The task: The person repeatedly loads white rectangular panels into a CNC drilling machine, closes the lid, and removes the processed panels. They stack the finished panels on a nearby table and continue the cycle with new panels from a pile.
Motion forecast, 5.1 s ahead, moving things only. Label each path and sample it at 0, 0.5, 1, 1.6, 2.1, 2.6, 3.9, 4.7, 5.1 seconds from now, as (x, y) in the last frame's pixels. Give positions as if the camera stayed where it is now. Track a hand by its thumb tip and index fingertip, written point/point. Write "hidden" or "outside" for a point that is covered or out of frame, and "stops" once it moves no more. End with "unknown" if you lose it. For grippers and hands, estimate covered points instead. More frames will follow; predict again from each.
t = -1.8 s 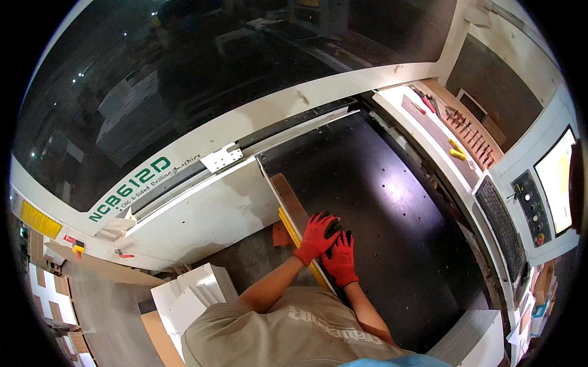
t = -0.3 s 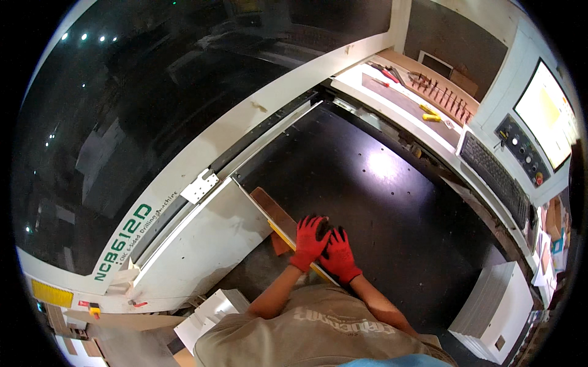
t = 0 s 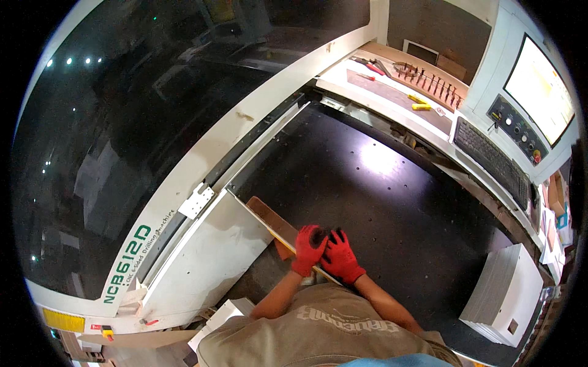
white panel with rectangular cutout: hidden (341, 138) (346, 136) (391, 158) (453, 227) (458, 227) stops
white panel with rectangular cutout: hidden hidden hidden (330, 131) (350, 164) (352, 191) hidden (309, 163) (321, 176)
white rectangular panel: (219, 346) (219, 346) (219, 346) (219, 346) (219, 346) (219, 346) (244, 356) (247, 276) (294, 232)
left hand: (326, 238)/(319, 227) (318, 208)/(306, 199) (318, 135)/(296, 126) (323, 143)/(314, 134) (314, 173)/(301, 160) (324, 205)/(307, 196) (268, 344)/(259, 350) (243, 311)/(239, 302) (330, 227)/(309, 216)
right hand: (317, 260)/(318, 240) (340, 240)/(349, 222) (367, 172)/(381, 163) (406, 201)/(429, 185) (459, 278)/(476, 261) (378, 234)/(396, 212) (334, 230)/(335, 219) (356, 184)/(364, 171) (344, 217)/(347, 201)

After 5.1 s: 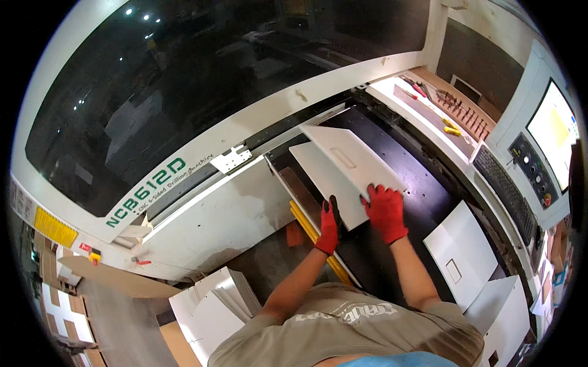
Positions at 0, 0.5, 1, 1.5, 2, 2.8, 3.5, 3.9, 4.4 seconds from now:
white panel with rectangular cutout: (354, 161) (371, 157) (365, 125) (353, 116) stops
left hand: (349, 210)/(334, 195) (348, 181)/(323, 165) (349, 149)/(332, 130) (341, 130)/(323, 112) (341, 128)/(324, 108) (352, 132)/(336, 117) (353, 138)/(339, 118) stops
right hand: (364, 202)/(370, 188) (363, 206)/(370, 189) (362, 163)/(367, 148) (345, 144)/(369, 130) (344, 142)/(365, 129) (356, 145)/(381, 137) (363, 146)/(382, 142) (356, 144)/(376, 139) (356, 145)/(375, 139)

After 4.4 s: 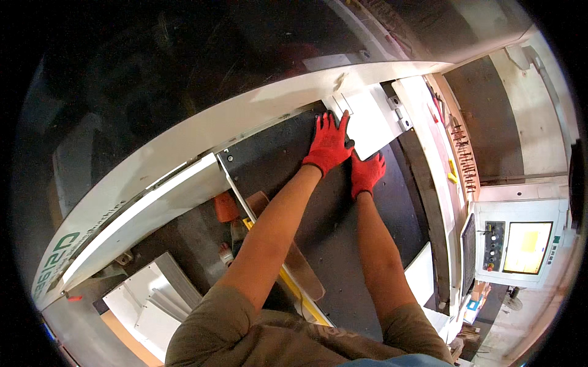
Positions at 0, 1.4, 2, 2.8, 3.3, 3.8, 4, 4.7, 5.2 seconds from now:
white panel with rectangular cutout: (420, 275) (417, 287) (407, 294) (373, 294) (373, 312) (416, 339) (442, 342) (428, 354) (427, 344)
left hand: (353, 145)/(346, 110) (369, 270)/(389, 256) (383, 263)/(396, 256) (352, 285)/(368, 269) (322, 304)/(331, 284) (402, 361)/(415, 339) outside/(434, 350) (441, 318)/(448, 311) (448, 304)/(449, 303)
right hand: (350, 150)/(375, 149) (397, 303)/(403, 303) (388, 299)/(397, 300) outside (353, 333)/(373, 328) (370, 336)/(389, 333) (404, 356)/(408, 354) (414, 360)/outside (415, 358)/(409, 366)

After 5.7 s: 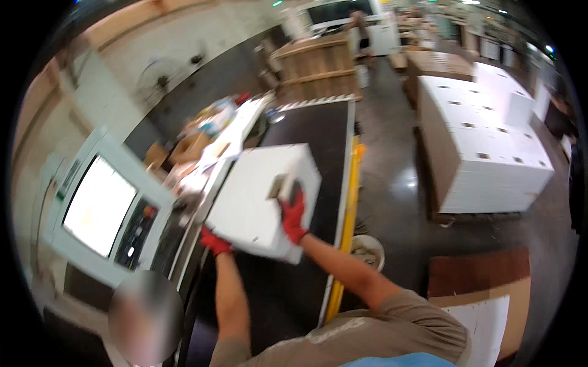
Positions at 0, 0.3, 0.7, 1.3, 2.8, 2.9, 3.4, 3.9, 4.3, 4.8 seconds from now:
left hand: (201, 225)/(205, 218) (197, 226)/(206, 220) (285, 282)/(277, 272) (295, 321)/(278, 309) outside outside outside outside/(281, 365) outside outside
right hand: (278, 199)/(295, 184) (278, 197)/(291, 182) (297, 237)/(303, 221) (301, 240)/(306, 224) (324, 261)/(321, 248) (324, 265)/(322, 252) (291, 359)/(274, 352) (279, 355)/(262, 348) (279, 358)/(265, 349) (292, 357)/(284, 345)

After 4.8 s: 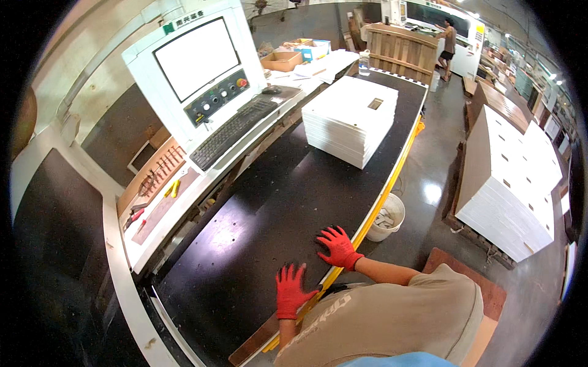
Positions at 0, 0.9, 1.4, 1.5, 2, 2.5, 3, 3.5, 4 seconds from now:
left hand: (320, 291)/(305, 264) (304, 282)/(293, 265) (297, 281)/(288, 265) (297, 281)/(287, 265) (224, 278)/(207, 252) (244, 347)/(224, 338) (231, 349)/(193, 336) (242, 350)/(202, 346) (250, 341)/(208, 339)

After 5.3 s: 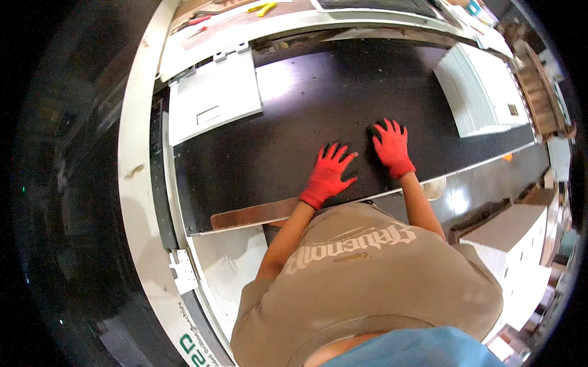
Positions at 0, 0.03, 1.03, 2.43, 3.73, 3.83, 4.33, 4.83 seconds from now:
white panel with rectangular cutout: (214, 96) (214, 96) (222, 95) (413, 34) (500, 93) (500, 93) (500, 93) hidden
white rectangular panel: hidden hidden hidden (309, 127) (327, 134) (327, 134) (321, 132) (309, 146)
left hand: (355, 178)/(356, 153) (355, 178)/(356, 153) (211, 121)/(189, 129) (335, 176)/(325, 147) (403, 190)/(417, 161) (401, 191)/(414, 163) (308, 157)/(284, 138) (278, 165)/(257, 172)
right hand: (375, 140)/(376, 125) (379, 138)/(381, 123) (275, 108)/(285, 86) (432, 106)/(439, 101) (413, 181)/(417, 168) (427, 188)/(426, 182) (467, 172)/(471, 170) (368, 151)/(357, 121)

